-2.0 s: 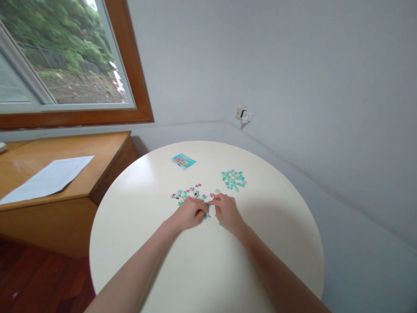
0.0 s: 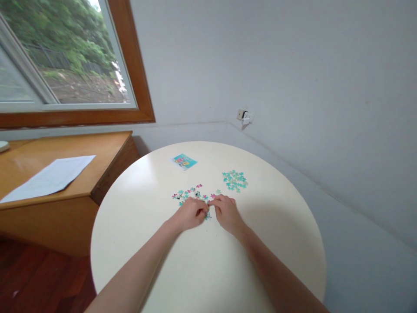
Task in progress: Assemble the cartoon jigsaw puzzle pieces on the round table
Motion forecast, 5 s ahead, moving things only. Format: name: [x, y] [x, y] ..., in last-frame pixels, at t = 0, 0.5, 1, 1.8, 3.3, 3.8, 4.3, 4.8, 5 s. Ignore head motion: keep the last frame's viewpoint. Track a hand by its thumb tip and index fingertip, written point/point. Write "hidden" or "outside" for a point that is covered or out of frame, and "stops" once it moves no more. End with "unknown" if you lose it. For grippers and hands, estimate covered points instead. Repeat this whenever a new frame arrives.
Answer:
left hand: [200, 213]/[207, 218] [195, 202]/[200, 206] [182, 192]/[187, 194] [182, 191]/[186, 193] [179, 193]/[183, 195] [177, 191]/[181, 193] [176, 191]/[180, 192] [172, 190]/[176, 186] [178, 191]/[180, 187]
right hand: [217, 206]/[206, 205] [219, 204]/[210, 204] [219, 205]/[209, 206] [214, 202]/[211, 196] [211, 204]/[208, 198] [213, 202]/[210, 203] stops

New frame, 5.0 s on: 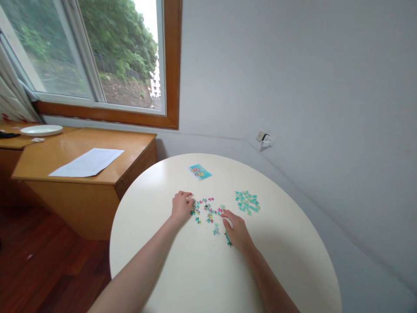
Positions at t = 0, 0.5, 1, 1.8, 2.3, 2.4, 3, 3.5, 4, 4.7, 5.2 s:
light turquoise puzzle piece: hidden hidden hidden [193, 201] [193, 202] [193, 202] [194, 201] [194, 198] [199, 198] [208, 204] [216, 215]
left hand: [191, 199]/[192, 195] [192, 202]/[193, 199] [191, 201]/[192, 199] [193, 203]/[193, 200] [193, 203]/[192, 201] [192, 204]/[192, 202] [192, 203]/[193, 201] [190, 199]/[192, 199] [198, 196]/[197, 198] [210, 205]/[206, 206] [218, 219]/[215, 220]

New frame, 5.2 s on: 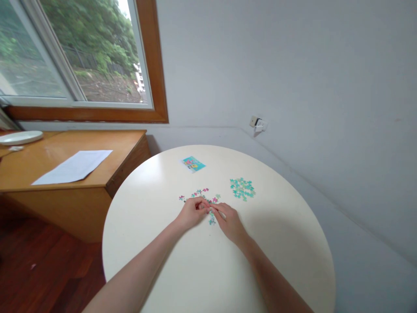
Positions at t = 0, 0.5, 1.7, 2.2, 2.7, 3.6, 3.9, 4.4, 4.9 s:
light turquoise puzzle piece: [210, 205] [212, 206] [215, 215] stops
left hand: [213, 208]/[210, 210] [211, 206]/[208, 208] [212, 222]/[211, 217] stops
right hand: [213, 209]/[206, 206] [215, 208]/[210, 207] [218, 212]/[216, 215] [217, 212]/[214, 216] [216, 213]/[214, 216] [216, 213]/[214, 215] stops

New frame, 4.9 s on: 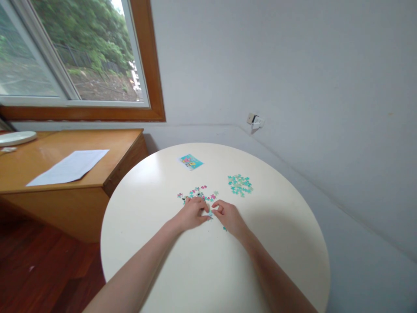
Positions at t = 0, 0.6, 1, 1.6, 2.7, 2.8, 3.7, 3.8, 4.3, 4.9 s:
left hand: [210, 219]/[208, 214] [210, 219]/[208, 214] [206, 207]/[206, 212] [205, 208]/[205, 213] [200, 201]/[201, 206] [199, 200]/[200, 204] [185, 193]/[190, 193] [184, 192]/[190, 192] [183, 193]/[189, 192] [178, 192]/[185, 190]
right hand: [214, 211]/[212, 209] [214, 211]/[211, 209] [217, 202]/[216, 205] stops

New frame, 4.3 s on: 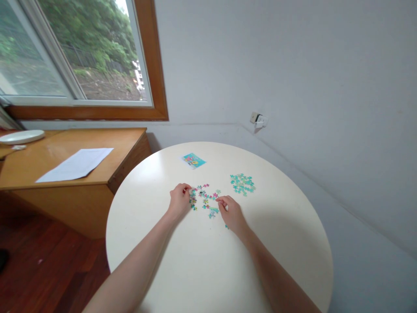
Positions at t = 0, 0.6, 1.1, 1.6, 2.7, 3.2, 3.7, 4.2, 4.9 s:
left hand: [186, 191]/[191, 190] [180, 190]/[187, 188] [191, 196]/[189, 194] [189, 196]/[191, 195] [188, 198]/[194, 196] [190, 197]/[192, 196] [189, 198]/[193, 196] [190, 199]/[194, 198] [188, 193]/[197, 190]

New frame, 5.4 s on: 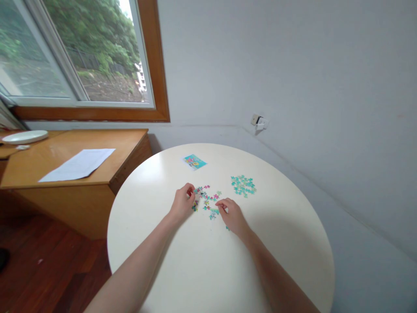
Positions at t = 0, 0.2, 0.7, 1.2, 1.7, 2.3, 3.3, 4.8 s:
turquoise patterned puzzle piece: hidden hidden [195, 191] [195, 192] [196, 192] [201, 193] [211, 202] [212, 209]
left hand: [192, 194]/[195, 193] [191, 193]/[196, 188] [193, 194]/[197, 191] [193, 194]/[196, 192] [195, 193]/[195, 194] [201, 194]/[198, 197] [210, 205]/[205, 205] [206, 215]/[208, 214]

